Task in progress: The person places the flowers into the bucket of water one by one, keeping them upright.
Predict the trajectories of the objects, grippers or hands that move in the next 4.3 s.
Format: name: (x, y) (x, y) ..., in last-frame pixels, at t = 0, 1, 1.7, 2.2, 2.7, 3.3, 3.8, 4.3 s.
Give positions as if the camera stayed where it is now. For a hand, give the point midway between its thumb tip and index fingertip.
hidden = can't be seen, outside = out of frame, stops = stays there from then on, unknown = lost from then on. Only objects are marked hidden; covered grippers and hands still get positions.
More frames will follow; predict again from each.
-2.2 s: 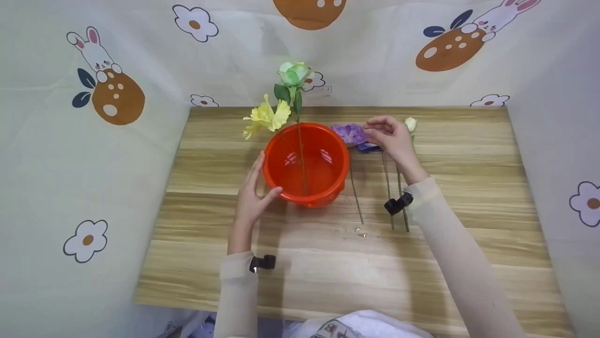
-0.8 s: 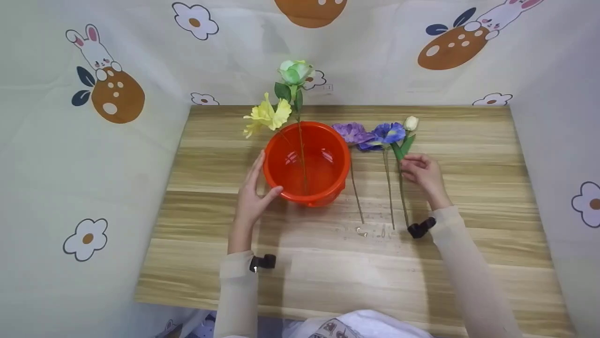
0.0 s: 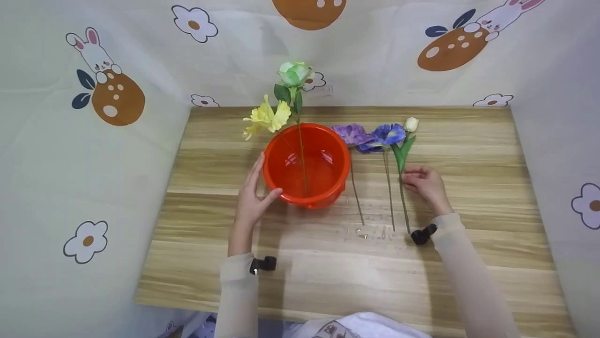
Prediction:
white tulip with green leaves: (400, 161) (402, 158) (406, 163) (414, 161) (421, 156) (424, 153) (420, 147) (421, 137)
right hand: (402, 177) (397, 182) (398, 178) (402, 177) (406, 172) (408, 166) (408, 160) (408, 150)

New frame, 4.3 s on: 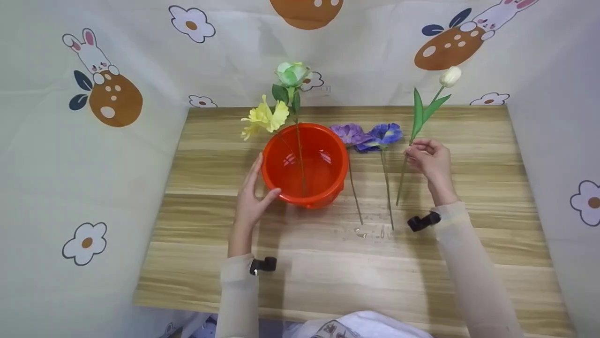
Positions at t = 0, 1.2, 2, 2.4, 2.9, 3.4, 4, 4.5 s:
white tulip with green leaves: (416, 130) (395, 96) (358, 77) (343, 76) (330, 88) (321, 101) (310, 116) (303, 128)
right hand: (406, 149) (383, 119) (349, 102) (334, 99) (323, 110) (314, 122) (304, 137) (300, 149)

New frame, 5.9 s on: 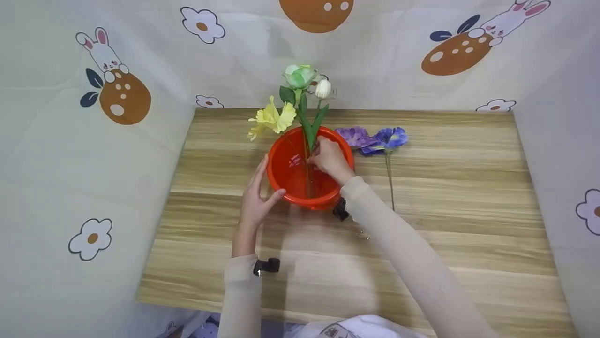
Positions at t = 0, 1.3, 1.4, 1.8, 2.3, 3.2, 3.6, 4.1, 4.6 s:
right hand: (306, 158) (315, 147) (318, 146) (334, 142) (364, 141) (394, 159) (390, 166) (388, 170) (387, 170)

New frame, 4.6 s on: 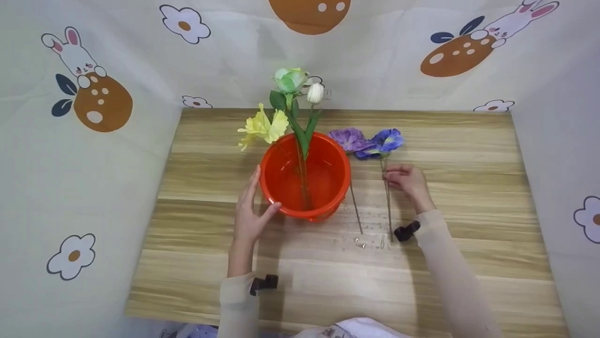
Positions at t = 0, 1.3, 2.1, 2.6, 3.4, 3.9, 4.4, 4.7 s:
blue iris flower: (383, 149) (396, 136) (399, 118) (400, 103) (396, 77) (387, 69) (365, 80) (347, 95)
right hand: (383, 174) (392, 161) (391, 144) (392, 131) (386, 108) (375, 101) (355, 111) (339, 123)

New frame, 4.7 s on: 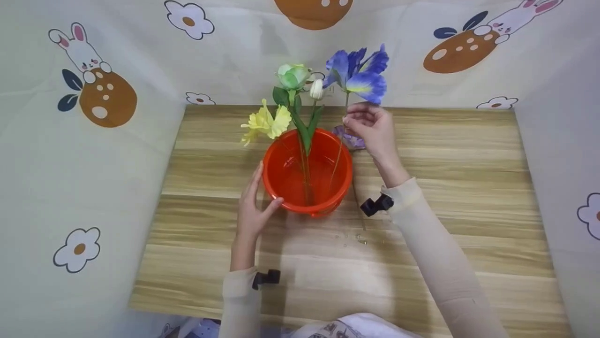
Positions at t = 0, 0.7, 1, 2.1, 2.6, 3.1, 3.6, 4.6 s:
blue iris flower: (350, 88) (316, 115) (313, 119) (313, 125) (316, 124) (324, 122) (326, 126) (329, 127)
right hand: (342, 119) (316, 142) (316, 145) (316, 150) (317, 146) (318, 148) (322, 147) (342, 140)

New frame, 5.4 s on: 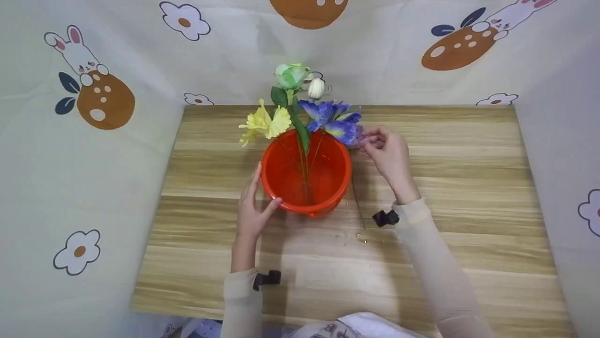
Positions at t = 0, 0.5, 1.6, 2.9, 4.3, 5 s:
right hand: (360, 142) (363, 147) (357, 166) (350, 176) (350, 176) (355, 175)

